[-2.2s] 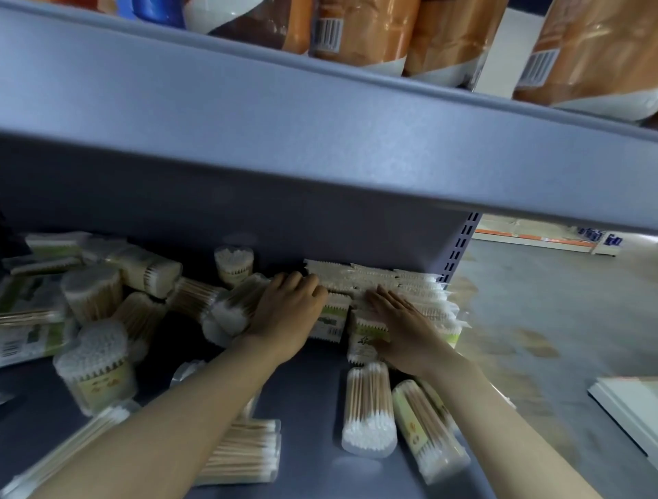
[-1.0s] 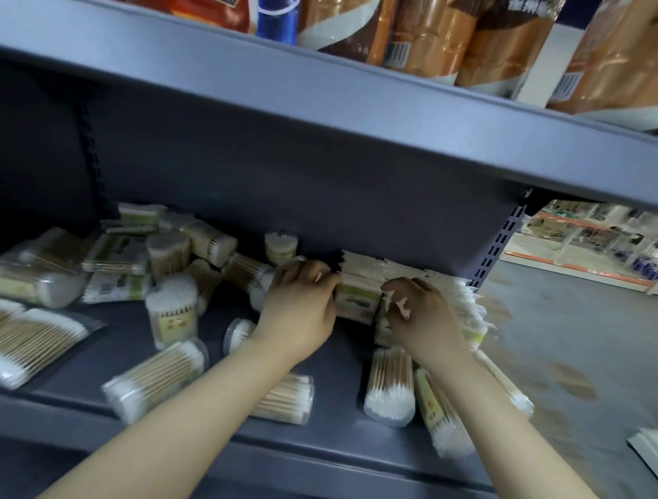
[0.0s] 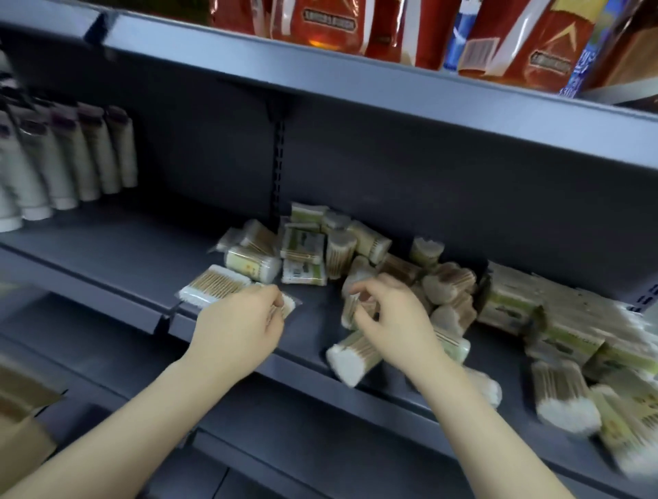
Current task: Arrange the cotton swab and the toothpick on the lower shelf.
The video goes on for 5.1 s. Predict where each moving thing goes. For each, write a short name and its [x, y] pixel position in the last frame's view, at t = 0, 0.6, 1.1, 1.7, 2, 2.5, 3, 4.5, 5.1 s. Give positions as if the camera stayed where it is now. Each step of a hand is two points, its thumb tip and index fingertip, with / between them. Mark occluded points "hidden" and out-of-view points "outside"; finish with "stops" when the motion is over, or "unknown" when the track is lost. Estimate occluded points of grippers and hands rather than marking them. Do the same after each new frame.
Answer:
flat cotton swab bag with green label: [276, 305] [253, 308] [276, 321] [290, 307] [309, 295] [399, 284] [477, 306] [526, 314] [519, 328]
left hand: [280, 295]/[284, 286] [207, 299]/[218, 289] [219, 299]/[232, 288] [232, 301]/[245, 288] [262, 299]/[269, 281] [371, 303]/[353, 292] [443, 301]/[438, 304] [503, 285]/[501, 272] [513, 313]/[508, 292]
right hand: [356, 301]/[344, 286] [255, 327]/[255, 301] [276, 351]/[282, 321] [308, 309]/[286, 288] [327, 291]/[310, 266] [428, 278]/[415, 250] [506, 310]/[501, 262] [550, 332]/[557, 334] [576, 328]/[563, 312]

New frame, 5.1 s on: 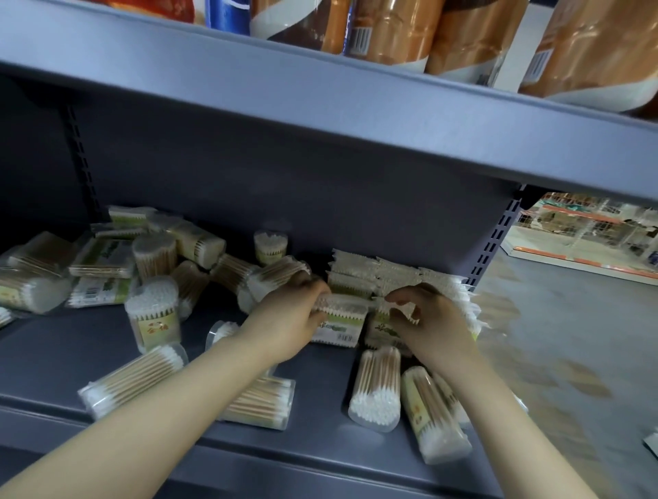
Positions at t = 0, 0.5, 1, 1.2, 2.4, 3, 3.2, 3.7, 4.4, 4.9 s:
flat cotton swab bag with green label: [339, 320] [347, 325] [351, 314] [350, 310] [356, 311] [336, 308] stops
flat cotton swab bag with green label: [4, 317] [4, 317] [4, 317] [4, 317] [4, 317] [4, 317] [4, 317] [4, 317] [4, 317] outside
left hand: [330, 305]/[331, 282] [286, 358]/[315, 326] [320, 297]/[338, 278] [320, 298]/[335, 277] [333, 302]/[346, 278] [269, 305]/[271, 297] [185, 296]/[194, 295] [70, 306]/[75, 325] outside outside
right hand: [391, 312]/[381, 296] [395, 326]/[389, 276] [412, 317]/[385, 276] [414, 316]/[385, 275] [406, 321]/[386, 272] [332, 291]/[319, 270] [284, 281]/[276, 267] [155, 249]/[154, 232] [4, 302]/outside outside

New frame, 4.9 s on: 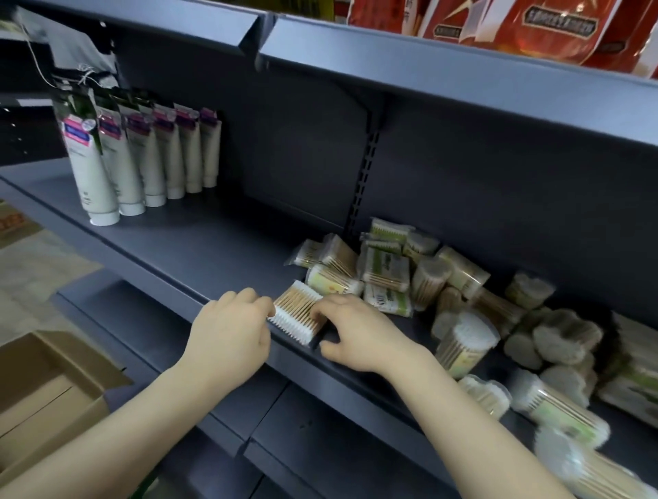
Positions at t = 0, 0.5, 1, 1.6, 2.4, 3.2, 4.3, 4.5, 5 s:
flat cotton swab bag with green label: [299, 312] [319, 336] [348, 328] [463, 329] [574, 359] [638, 382] outside outside outside
left hand: [260, 313]/[270, 307] [265, 337]/[276, 329] [294, 326]/[306, 302] [432, 340]/[410, 311] [548, 312]/[544, 300] [604, 333]/[583, 321] outside outside [599, 439]/[634, 410]
right hand: [318, 340]/[307, 310] [323, 373]/[336, 337] [373, 335]/[359, 312] [497, 331]/[476, 302] [601, 376]/[591, 334] outside outside outside outside

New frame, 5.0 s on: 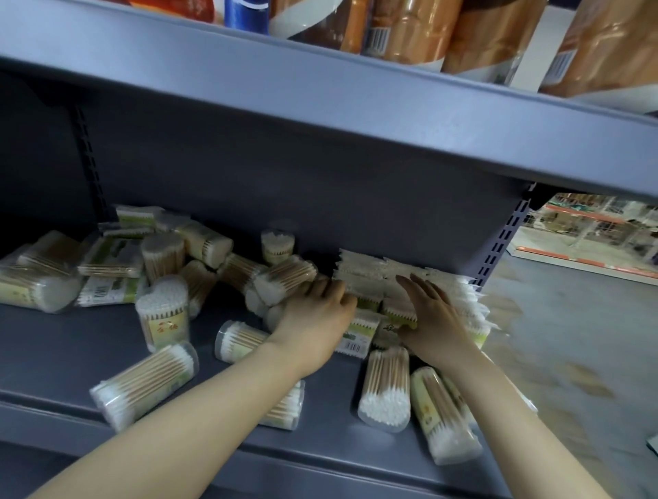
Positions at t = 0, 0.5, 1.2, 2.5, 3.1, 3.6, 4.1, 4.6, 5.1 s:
flat cotton swab bag with green label: [357, 333] [361, 323] [356, 323] [349, 317] stops
heart-shaped cotton swab tub: [283, 280] [283, 280] [283, 280] [279, 281] [294, 276] [407, 343] [428, 350] [415, 343] [418, 344]
round cotton swab tub with green label: [242, 342] [242, 342] [242, 342] [242, 342] [242, 342] [266, 351] [315, 347] [332, 359] [326, 359]
left hand: [309, 362]/[326, 327] [314, 339]/[335, 314] [339, 314]/[329, 281] [203, 289]/[200, 302] [225, 303]/[232, 310] [262, 350]/[290, 328] [315, 347]/[327, 320] [320, 322]/[328, 309] [293, 368]/[305, 326]
right hand: [398, 326]/[396, 268] [414, 320]/[393, 274] [406, 316]/[390, 268] [261, 286]/[276, 258] [274, 296]/[289, 247] [375, 353]/[401, 313] [407, 355]/[411, 320] [389, 343]/[392, 310] [363, 333]/[357, 297]

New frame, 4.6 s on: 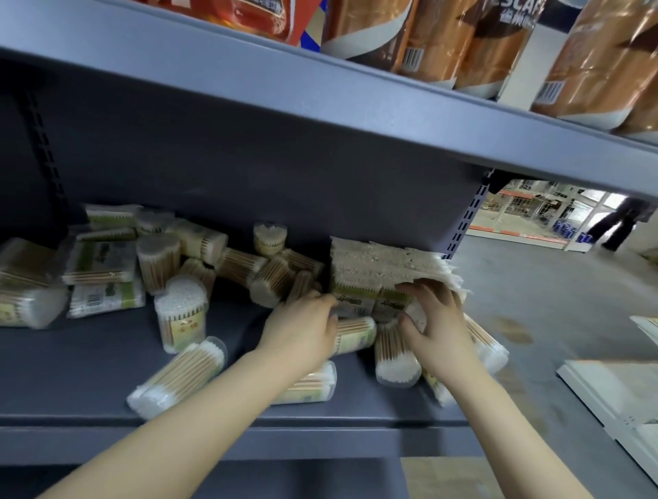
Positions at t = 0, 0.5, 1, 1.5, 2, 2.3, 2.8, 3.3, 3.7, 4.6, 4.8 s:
clear cotton swab tub: [305, 384] [323, 379] [367, 372] [321, 372] stops
heart-shaped cotton swab tub: [178, 378] [178, 378] [178, 378] [178, 378] [178, 378] [178, 378] [156, 384] [103, 391] [78, 389] [68, 357] [68, 357]
cotton swab tub with yellow label: [181, 314] [181, 314] [181, 314] hidden hidden hidden [153, 296] [101, 293] [82, 287] [64, 298] [64, 298]
heart-shaped cotton swab tub: [301, 287] [301, 287] [301, 287] [301, 287] hidden hidden hidden hidden [178, 346] [173, 348] [173, 348]
heart-shaped cotton swab tub: [271, 281] [271, 281] [271, 281] [271, 281] [271, 281] [271, 281] [271, 281] [271, 281] [271, 281] [270, 290] [276, 296]
clear cotton swab tub: [302, 263] [302, 263] [302, 263] [302, 263] [302, 263] [302, 263] [302, 263] [302, 263] [302, 263] [288, 263] [287, 264]
left hand: [337, 304]/[339, 292] [322, 347]/[323, 309] [364, 347]/[352, 301] [217, 295]/[231, 285] [197, 298]/[215, 283] [200, 323]/[211, 284] [198, 355]/[208, 296] [159, 338]/[162, 277] [131, 329]/[146, 272] [230, 327]/[239, 288] [216, 333]/[229, 305]
right hand: [401, 314]/[395, 287] [379, 308]/[365, 279] [394, 309]/[374, 280] [296, 273]/[295, 256] [281, 295]/[289, 273] [276, 297]/[286, 267] [271, 300]/[281, 274] [244, 305]/[267, 279] [183, 311]/[205, 280] [265, 262]/[282, 249] [261, 268]/[281, 258]

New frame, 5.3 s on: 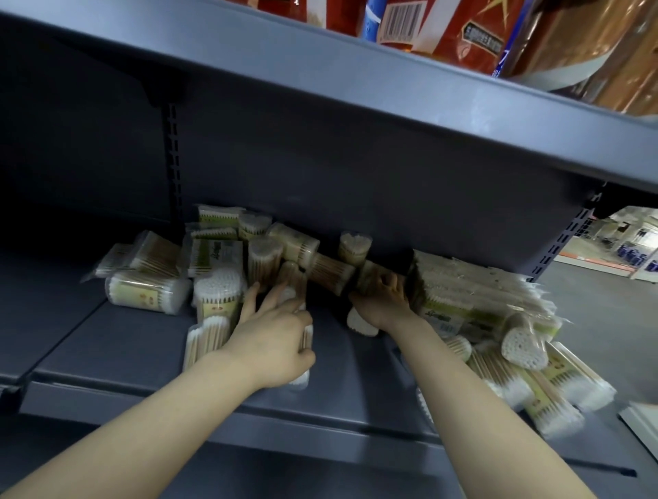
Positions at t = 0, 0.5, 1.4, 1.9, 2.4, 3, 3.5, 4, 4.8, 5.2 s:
heart-shaped cotton swab tub: [365, 312] [364, 309] [356, 344] [323, 367] [303, 362] [312, 350] stops
clear cotton swab tub: [377, 279] [371, 275] [355, 299] [322, 308] [312, 304] [315, 309] stops
left hand: [313, 339]/[316, 309] [311, 339]/[313, 303] [293, 325]/[297, 301] [264, 321]/[265, 321] [267, 306]/[269, 304] [280, 282]/[277, 282] [279, 287]/[276, 288] [241, 276]/[241, 279] [173, 247]/[182, 263] [190, 251]/[200, 275]
right hand: [348, 288]/[368, 268] [345, 280]/[368, 257] [335, 313]/[363, 274] [317, 328]/[330, 284] [310, 313]/[321, 271] [336, 252]/[368, 234] [339, 251]/[361, 224] [293, 273]/[294, 240] [251, 215]/[246, 204] [225, 212]/[218, 198]

